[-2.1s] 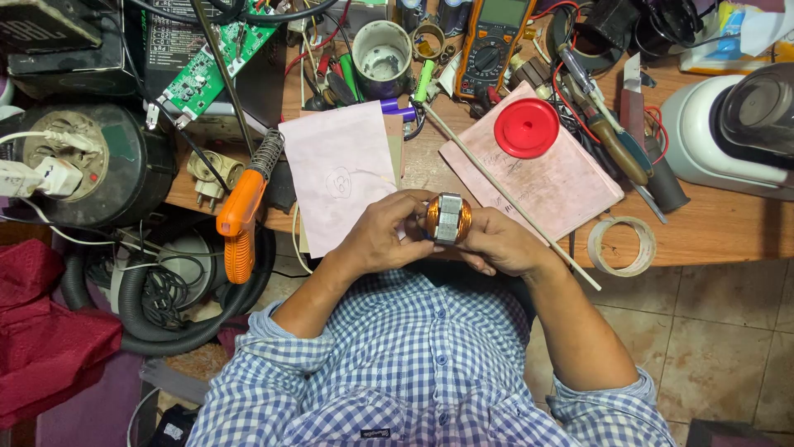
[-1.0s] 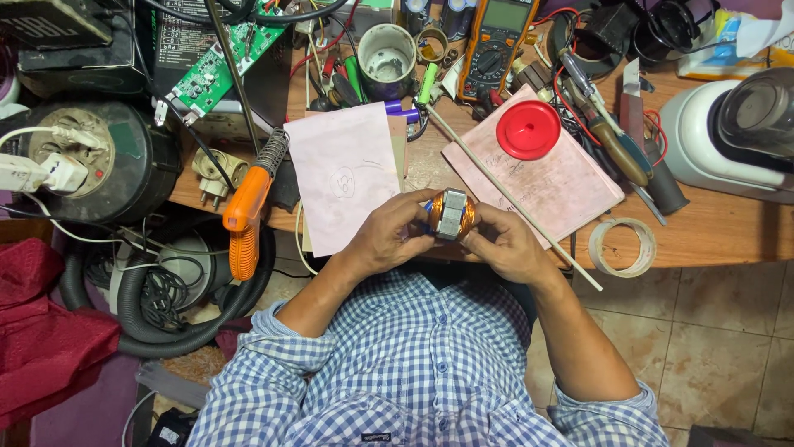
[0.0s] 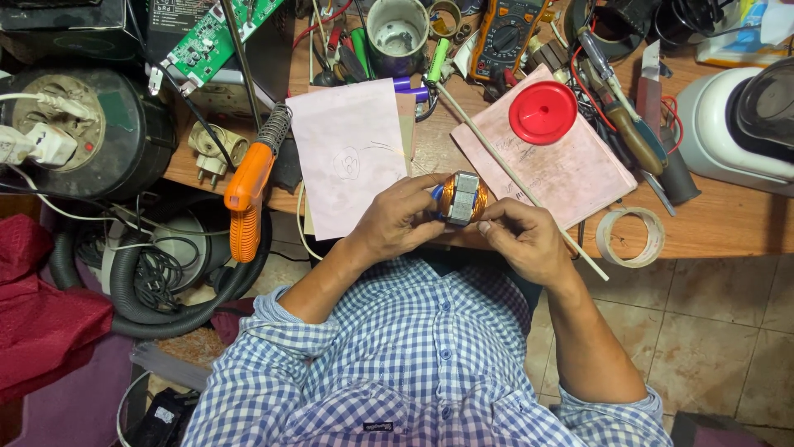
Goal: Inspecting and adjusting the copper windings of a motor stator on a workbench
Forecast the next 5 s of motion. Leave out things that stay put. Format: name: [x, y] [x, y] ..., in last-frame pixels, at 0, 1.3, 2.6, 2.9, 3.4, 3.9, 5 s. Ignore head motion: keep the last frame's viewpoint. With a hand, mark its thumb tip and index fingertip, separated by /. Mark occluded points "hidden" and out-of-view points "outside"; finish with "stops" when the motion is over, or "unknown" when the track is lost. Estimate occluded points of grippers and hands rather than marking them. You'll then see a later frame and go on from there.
motor stator with copper windings: [463, 199] [460, 198] [449, 188] [453, 192] [450, 187] [454, 188] [468, 194]
left hand: [449, 221]/[436, 213] [466, 230]/[441, 206] [454, 232]/[460, 171] [456, 234]/[463, 173] [454, 226]/[460, 173] [464, 231]/[466, 172] [478, 234]/[468, 168]
right hand: [484, 225]/[478, 219] [483, 219]/[475, 212] [490, 202]/[481, 193] [490, 194]/[482, 187] [481, 185]/[497, 188] [484, 185]/[494, 193] [472, 202]/[470, 198]

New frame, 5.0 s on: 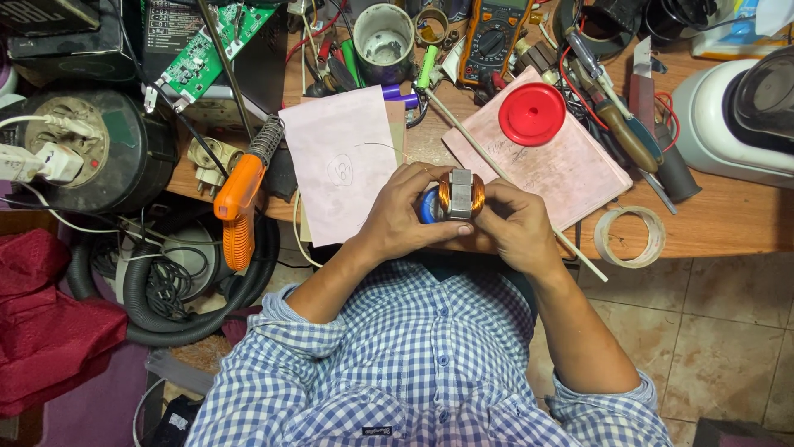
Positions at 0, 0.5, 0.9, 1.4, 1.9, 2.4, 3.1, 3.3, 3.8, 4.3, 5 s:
motor stator with copper windings: [460, 195] [461, 208] [470, 206] [477, 214] [475, 205] [472, 195] [441, 188] [439, 183] [446, 188] [445, 181] [451, 201]
left hand: [471, 234]/[459, 170] [463, 240]/[460, 173] [468, 239]/[463, 176] [473, 246]/[453, 219] [473, 237]/[450, 220] [469, 231]/[446, 207] [434, 216]/[434, 170] [433, 199]/[424, 186] [445, 201]/[425, 206] [444, 197]/[424, 204] [442, 238]/[437, 184]
right hand: [465, 203]/[464, 199] [473, 235]/[462, 226] [477, 234]/[469, 232] [481, 242]/[455, 226] [480, 228]/[477, 212] [480, 219]/[475, 218] [481, 221]/[465, 212] [477, 216]/[464, 207] [459, 211]/[465, 200] [464, 206]/[469, 200] [474, 214]/[479, 205]

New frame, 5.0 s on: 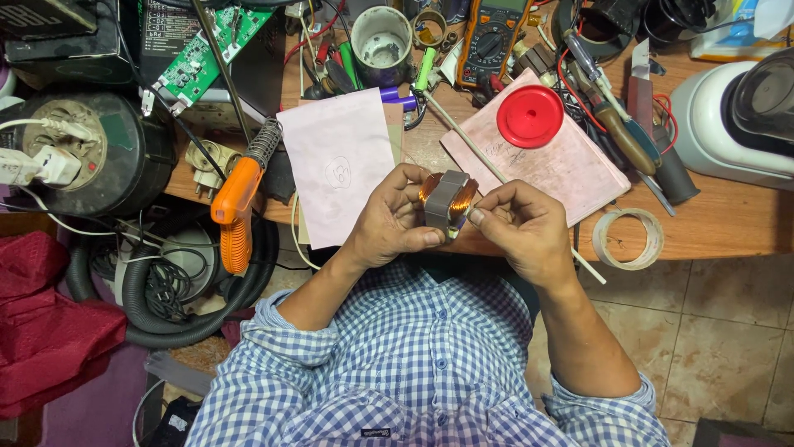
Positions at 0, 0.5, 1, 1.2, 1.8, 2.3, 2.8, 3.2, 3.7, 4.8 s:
motor stator with copper windings: [448, 201] [446, 193] [453, 195] [457, 199] [434, 182] [424, 174] stops
left hand: [440, 239]/[434, 185] [443, 224]/[451, 177] [444, 232]/[450, 175] [446, 233]/[454, 179] [420, 211]/[440, 175] [398, 200]/[429, 163] [397, 188]/[434, 160] [394, 174]/[440, 161] [396, 175]/[439, 163] [407, 179]/[431, 160]
right hand: [472, 215]/[477, 205] [477, 213]/[480, 207] [468, 213]/[480, 214] [471, 213]/[477, 209] [479, 211]/[479, 203] [460, 228]/[442, 211] [457, 223]/[441, 198] [455, 223]/[439, 196] [460, 221]/[440, 191] [466, 211]/[457, 197]

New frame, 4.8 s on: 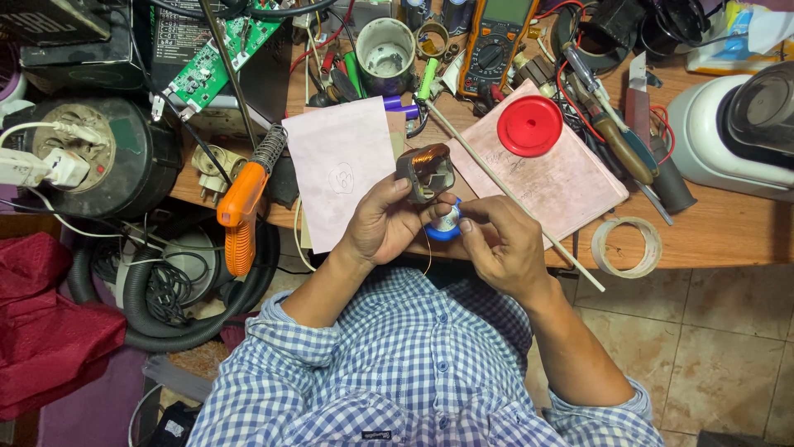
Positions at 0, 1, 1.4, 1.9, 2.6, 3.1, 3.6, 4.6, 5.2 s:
motor stator with copper windings: [426, 175] [438, 188] [430, 184] [429, 179] [428, 182] [427, 181] [426, 181] [447, 202] [457, 202]
left hand: [409, 185]/[433, 167] [423, 203]/[449, 180] [399, 184]/[441, 177] [393, 175]/[441, 177] [394, 182]/[440, 179] [399, 184]/[439, 176] [401, 188]/[439, 171] [432, 228]/[453, 182] [457, 237]/[446, 177]
right hand: [466, 217]/[458, 204] [448, 215]/[447, 208] [462, 214]/[452, 193] [458, 212]/[448, 193] [456, 217]/[447, 201] [459, 216]/[454, 205] [460, 222]/[458, 219] [471, 206]/[470, 206] [469, 232]/[453, 213]

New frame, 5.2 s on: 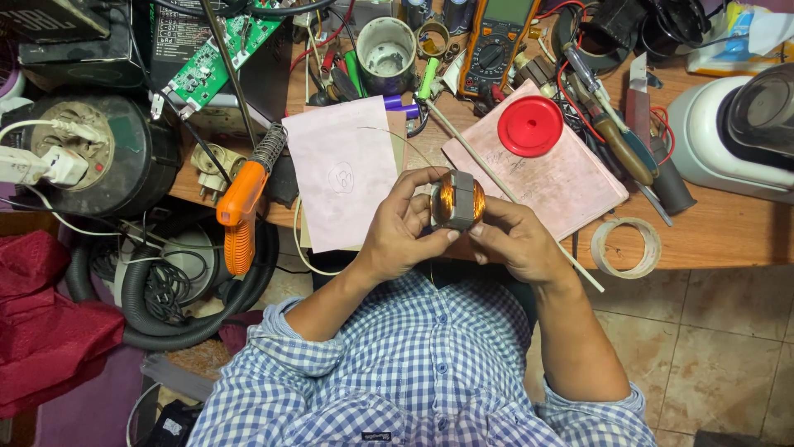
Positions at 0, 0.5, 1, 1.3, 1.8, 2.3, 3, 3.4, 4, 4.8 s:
motor stator with copper windings: [458, 201] [465, 211] [465, 216] [465, 213] [466, 210] [461, 205] [432, 198] [439, 210] [449, 207] [462, 210]
left hand: [458, 236]/[447, 176] [464, 246]/[445, 196] [469, 248]/[436, 226] [465, 242]/[438, 227] [462, 240]/[439, 229] [461, 238]/[432, 215] [431, 236]/[436, 172] [429, 243]/[456, 193] [437, 243]/[460, 192] [466, 250]/[459, 183]
right hand: [470, 231]/[454, 212] [469, 240]/[460, 241] [474, 244]/[458, 225] [478, 236]/[474, 227] [475, 235]/[475, 229] [469, 231]/[462, 227] [479, 232]/[467, 223] [483, 221]/[477, 211] [478, 210]/[478, 215] [475, 224]/[499, 203]

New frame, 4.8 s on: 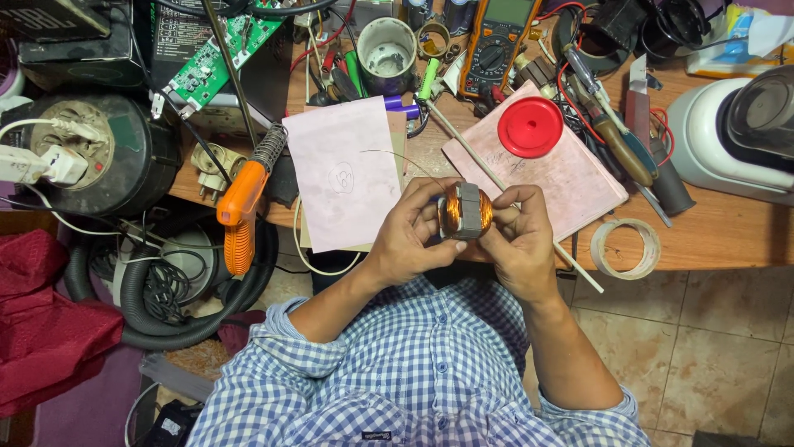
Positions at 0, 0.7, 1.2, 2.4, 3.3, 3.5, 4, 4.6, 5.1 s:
motor stator with copper windings: [463, 210] [476, 224] [470, 217] [457, 202] [445, 212] [449, 213] [450, 213] [456, 210] [466, 218]
left hand: [467, 250]/[460, 183] [469, 253]/[449, 216] [472, 250]/[441, 232] [460, 244]/[446, 170] [444, 251]/[460, 196] [444, 251]/[460, 197] [447, 250]/[460, 192] [458, 254]/[455, 184] [476, 258]/[465, 185]
right hand: [476, 225]/[501, 204] [497, 260]/[461, 172] [489, 249]/[483, 194] [486, 240]/[473, 231] [484, 220]/[481, 208] [478, 218]/[481, 215] [477, 214]/[478, 222] [481, 218]/[501, 207] [480, 235]/[495, 183]

